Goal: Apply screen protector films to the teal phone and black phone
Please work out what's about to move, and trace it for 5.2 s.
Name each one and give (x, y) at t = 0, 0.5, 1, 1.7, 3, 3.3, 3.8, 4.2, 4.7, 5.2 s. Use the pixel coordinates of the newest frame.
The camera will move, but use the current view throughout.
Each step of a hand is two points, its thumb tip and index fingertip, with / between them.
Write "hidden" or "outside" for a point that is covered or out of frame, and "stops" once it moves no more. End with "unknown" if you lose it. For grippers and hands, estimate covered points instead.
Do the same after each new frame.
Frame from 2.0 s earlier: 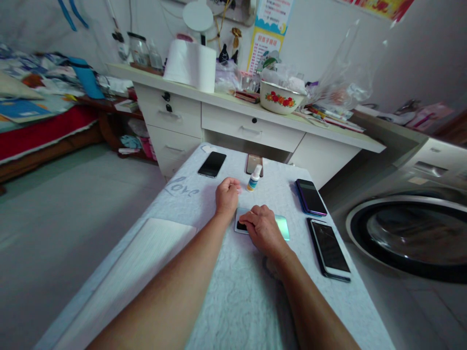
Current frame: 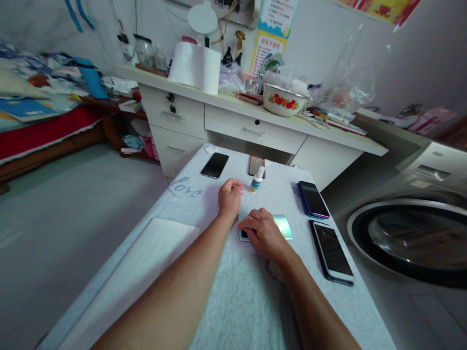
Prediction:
left hand: (238, 188)/(241, 185) (238, 189)/(242, 186) (242, 191)/(246, 190) (242, 244)/(246, 219) (239, 233)/(244, 207) (240, 233)/(245, 206) (234, 231)/(243, 205) (231, 228)/(243, 205) stops
right hand: (245, 226)/(236, 230) (250, 221)/(243, 224) (255, 233)/(247, 241) (252, 222)/(245, 223) (260, 225)/(253, 227) (250, 224)/(243, 224) (246, 227)/(237, 228) (252, 231)/(245, 234) (253, 225)/(246, 226) (258, 226)/(251, 228)

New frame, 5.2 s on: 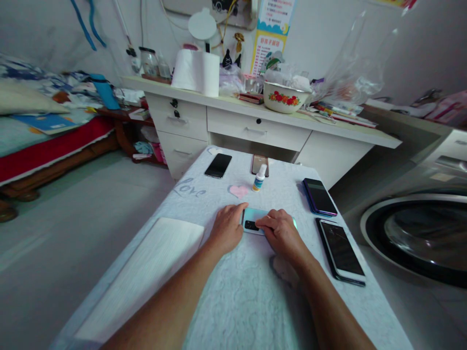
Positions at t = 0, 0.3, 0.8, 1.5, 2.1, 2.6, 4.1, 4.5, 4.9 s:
right hand: (262, 225)/(255, 227) (267, 222)/(261, 225) (263, 223)/(257, 225) (266, 231)/(259, 236) (261, 223)/(255, 225) (252, 223)/(245, 224) (265, 233)/(258, 239) (259, 228)/(252, 231) (254, 222)/(248, 225)

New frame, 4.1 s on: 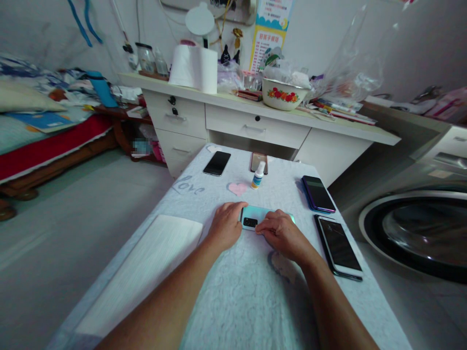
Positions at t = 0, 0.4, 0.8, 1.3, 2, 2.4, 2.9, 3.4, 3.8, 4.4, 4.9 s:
right hand: (263, 229)/(257, 235) (258, 225)/(251, 228) (252, 219)/(246, 222) (247, 221)/(240, 223) (246, 221)/(239, 221) (253, 217)/(246, 219) (255, 226)/(248, 229) (248, 225)/(241, 227) (254, 221)/(247, 224) (252, 220)/(246, 222) (260, 223)/(253, 227)

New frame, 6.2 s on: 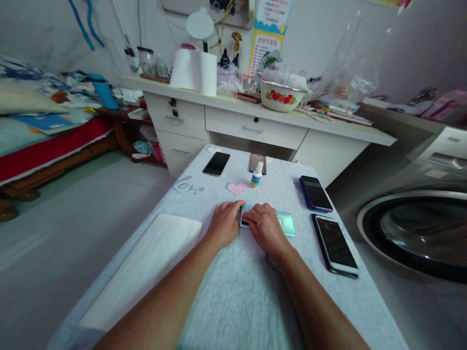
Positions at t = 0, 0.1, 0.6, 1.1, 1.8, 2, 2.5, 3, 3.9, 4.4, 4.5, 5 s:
left hand: (232, 219)/(245, 204) (233, 218)/(245, 204) (234, 218)/(245, 204) (232, 220)/(245, 204) (233, 220)/(245, 204) (233, 221)/(245, 204) (233, 219)/(245, 204) (233, 218)/(244, 203) (230, 220)/(239, 198) (231, 223)/(237, 196) (234, 226)/(238, 195) (246, 234)/(243, 195)
right hand: (247, 218)/(242, 221) (245, 218)/(240, 221) (245, 225)/(238, 228) (257, 227)/(252, 233) (268, 229)/(261, 234) (261, 227)/(255, 233) (247, 224)/(241, 229) (244, 216)/(239, 217) (244, 215)/(239, 218) (243, 209)/(239, 211) (244, 207)/(240, 208) (258, 207)/(254, 208)

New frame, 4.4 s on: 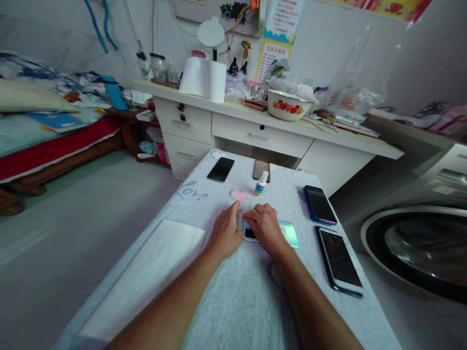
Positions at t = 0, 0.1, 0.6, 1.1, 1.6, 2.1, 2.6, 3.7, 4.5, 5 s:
left hand: (234, 231)/(241, 204) (237, 235)/(243, 203) (249, 245)/(247, 204) (248, 242)/(247, 204) (248, 241)/(247, 205) (247, 240)/(247, 206) (248, 240)/(249, 207) (247, 240)/(250, 207) (246, 240)/(250, 209) (244, 240)/(249, 211)
right hand: (246, 218)/(242, 219) (247, 216)/(244, 217) (262, 217)/(257, 217) (255, 217)/(252, 218) (282, 220)/(277, 222) (291, 222)/(287, 222) (282, 229)/(278, 231) (263, 229)/(260, 232) (271, 242)/(266, 247) (258, 242)/(252, 244)

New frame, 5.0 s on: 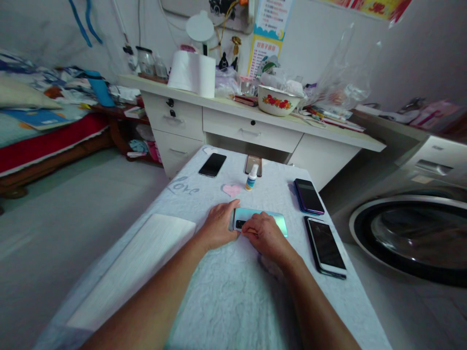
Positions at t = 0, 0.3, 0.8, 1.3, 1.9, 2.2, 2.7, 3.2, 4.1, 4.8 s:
left hand: (235, 231)/(240, 204) (235, 232)/(241, 204) (240, 234)/(242, 207) (240, 232)/(242, 209) (239, 231)/(241, 208) (240, 231)/(242, 207) (240, 231)/(243, 207) (240, 231)/(247, 207) (237, 222)/(247, 201) (232, 215)/(242, 201)
right hand: (248, 233)/(243, 235) (267, 232)/(261, 234) (264, 228)/(260, 229) (272, 216)/(269, 217) (284, 214)/(281, 215) (280, 213)/(277, 215) (274, 211)/(270, 213) (287, 211)/(283, 212) (285, 204)/(281, 204) (283, 204)/(281, 205)

